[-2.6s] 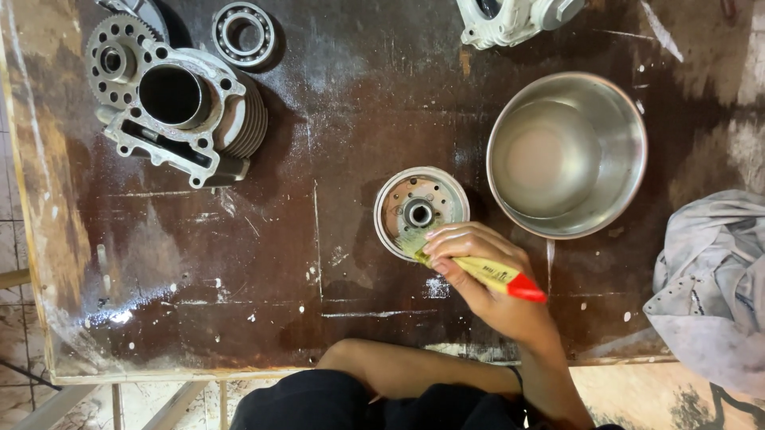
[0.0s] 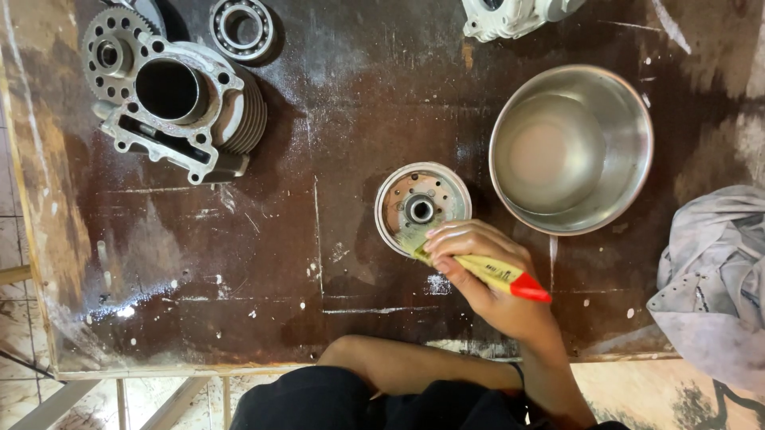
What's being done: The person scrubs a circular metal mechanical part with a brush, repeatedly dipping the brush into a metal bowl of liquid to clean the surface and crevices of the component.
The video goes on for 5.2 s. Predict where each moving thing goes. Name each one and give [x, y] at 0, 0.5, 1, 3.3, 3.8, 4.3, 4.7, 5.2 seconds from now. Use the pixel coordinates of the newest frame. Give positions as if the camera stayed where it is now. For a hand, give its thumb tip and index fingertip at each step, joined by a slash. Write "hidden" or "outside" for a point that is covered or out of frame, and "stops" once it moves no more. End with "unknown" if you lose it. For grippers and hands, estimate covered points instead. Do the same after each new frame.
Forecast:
yellow paintbrush with red tip: [480, 268] [485, 255] [489, 252] [480, 256] [529, 263] [556, 209] [577, 194] [492, 238]
right hand: [437, 256]/[439, 252] [442, 249]/[446, 245] [447, 242]/[451, 237] [462, 267]/[455, 250] [507, 274]/[494, 266] [541, 219]/[535, 202] [559, 208]/[552, 187] [468, 243]/[472, 216]

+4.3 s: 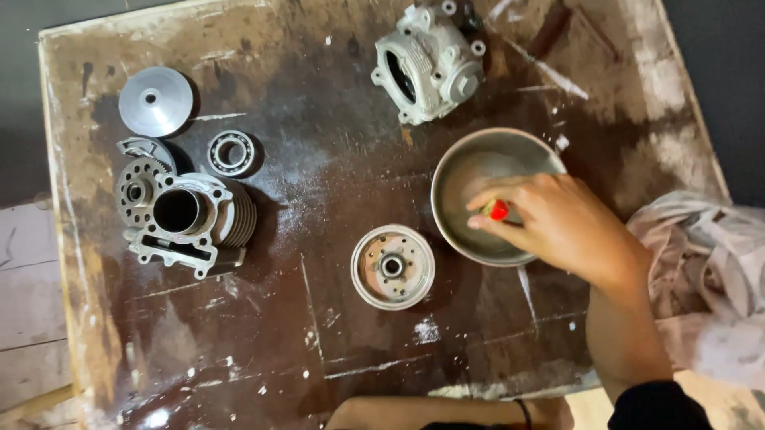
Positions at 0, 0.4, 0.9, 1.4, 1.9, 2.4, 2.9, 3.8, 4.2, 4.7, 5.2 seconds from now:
yellow paintbrush with red tip: [495, 213] [513, 195] [430, 251] [365, 243] [343, 276] [366, 281] [362, 274] [403, 252] [352, 243] [368, 260] [364, 274]
round metal flywheel with holes: [392, 266] [392, 266] [392, 266] [358, 221] [358, 220] [362, 222] stops
right hand: [480, 225]/[478, 210] [498, 211]/[492, 193] [411, 261]/[405, 236] [349, 259]/[350, 245] [344, 269]/[340, 254] [366, 283]/[350, 268] [365, 269]/[345, 257] [379, 260]/[374, 238] [349, 240]/[330, 222] [340, 255]/[340, 227] [337, 270]/[337, 251]

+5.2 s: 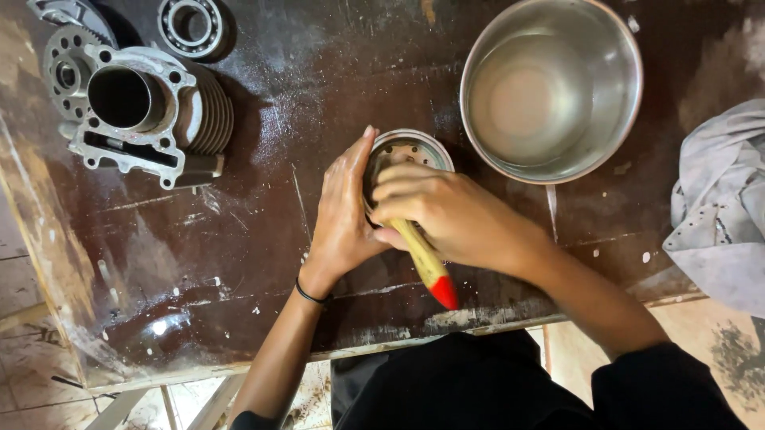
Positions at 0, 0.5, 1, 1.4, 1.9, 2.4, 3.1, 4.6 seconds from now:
yellow paintbrush with red tip: [412, 241] [426, 200] [438, 215] [429, 210] [432, 202] [440, 232] [437, 202] [441, 212]
right hand: [380, 236]/[380, 212] [391, 221]/[389, 205] [401, 226]/[399, 218] [397, 219]/[396, 208] [392, 217]/[397, 205] [394, 223]/[398, 212] [393, 214]/[397, 203] [396, 226]/[400, 215]

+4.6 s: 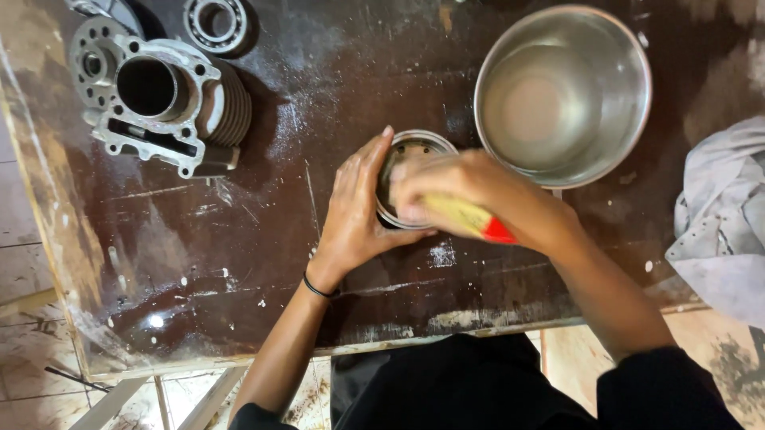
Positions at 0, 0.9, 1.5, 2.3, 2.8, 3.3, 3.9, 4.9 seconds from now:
yellow paintbrush with red tip: [449, 210] [441, 198] [438, 212] [458, 223] [459, 242] [470, 207] [469, 211] [466, 221]
right hand: [405, 222]/[410, 213] [403, 211]/[406, 203] [401, 216]/[405, 210] [418, 236]/[411, 222] [420, 247]/[420, 230] [432, 227]/[438, 221] [428, 232]/[437, 224] [434, 234]/[437, 229]

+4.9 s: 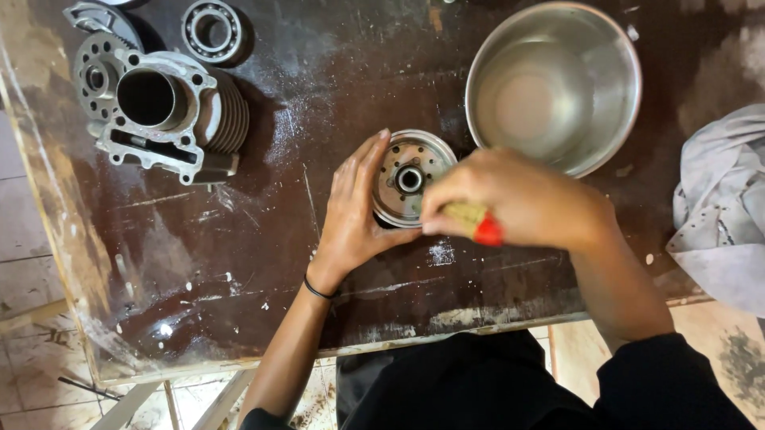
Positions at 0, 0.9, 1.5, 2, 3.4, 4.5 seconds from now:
yellow paintbrush with red tip: [461, 214] [471, 192] [458, 178] [456, 182] [463, 195] [469, 188]
right hand: [431, 228]/[433, 223] [443, 213]/[438, 198] [432, 204]/[433, 197] [429, 206]/[420, 197] [434, 213]/[424, 203] [440, 212]/[437, 207]

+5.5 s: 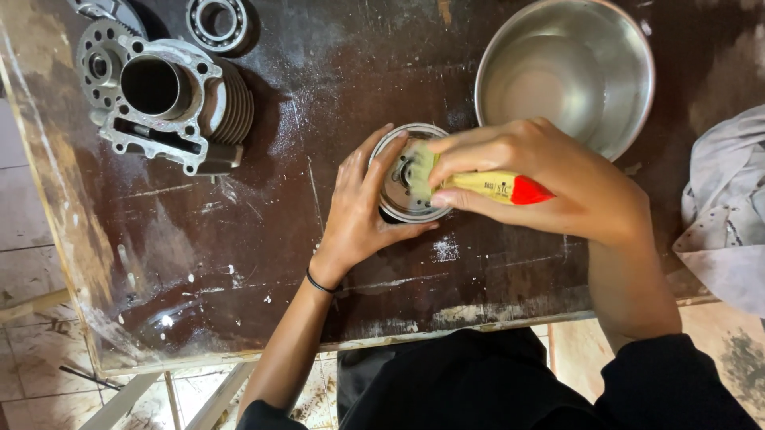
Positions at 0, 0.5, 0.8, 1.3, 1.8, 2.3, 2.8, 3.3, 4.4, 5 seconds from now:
yellow paintbrush with red tip: [476, 182] [476, 180] [480, 183] [488, 180] [476, 182] [477, 183] [480, 186] [476, 183] [488, 191] [489, 186]
right hand: [444, 207]/[435, 194] [446, 201]/[433, 187] [450, 211]/[436, 198] [453, 208]/[440, 192] [447, 200]/[435, 185] [451, 203]/[438, 187] [451, 212]/[437, 193] [449, 207]/[434, 189] [454, 221]/[436, 203] [454, 217]/[435, 194]

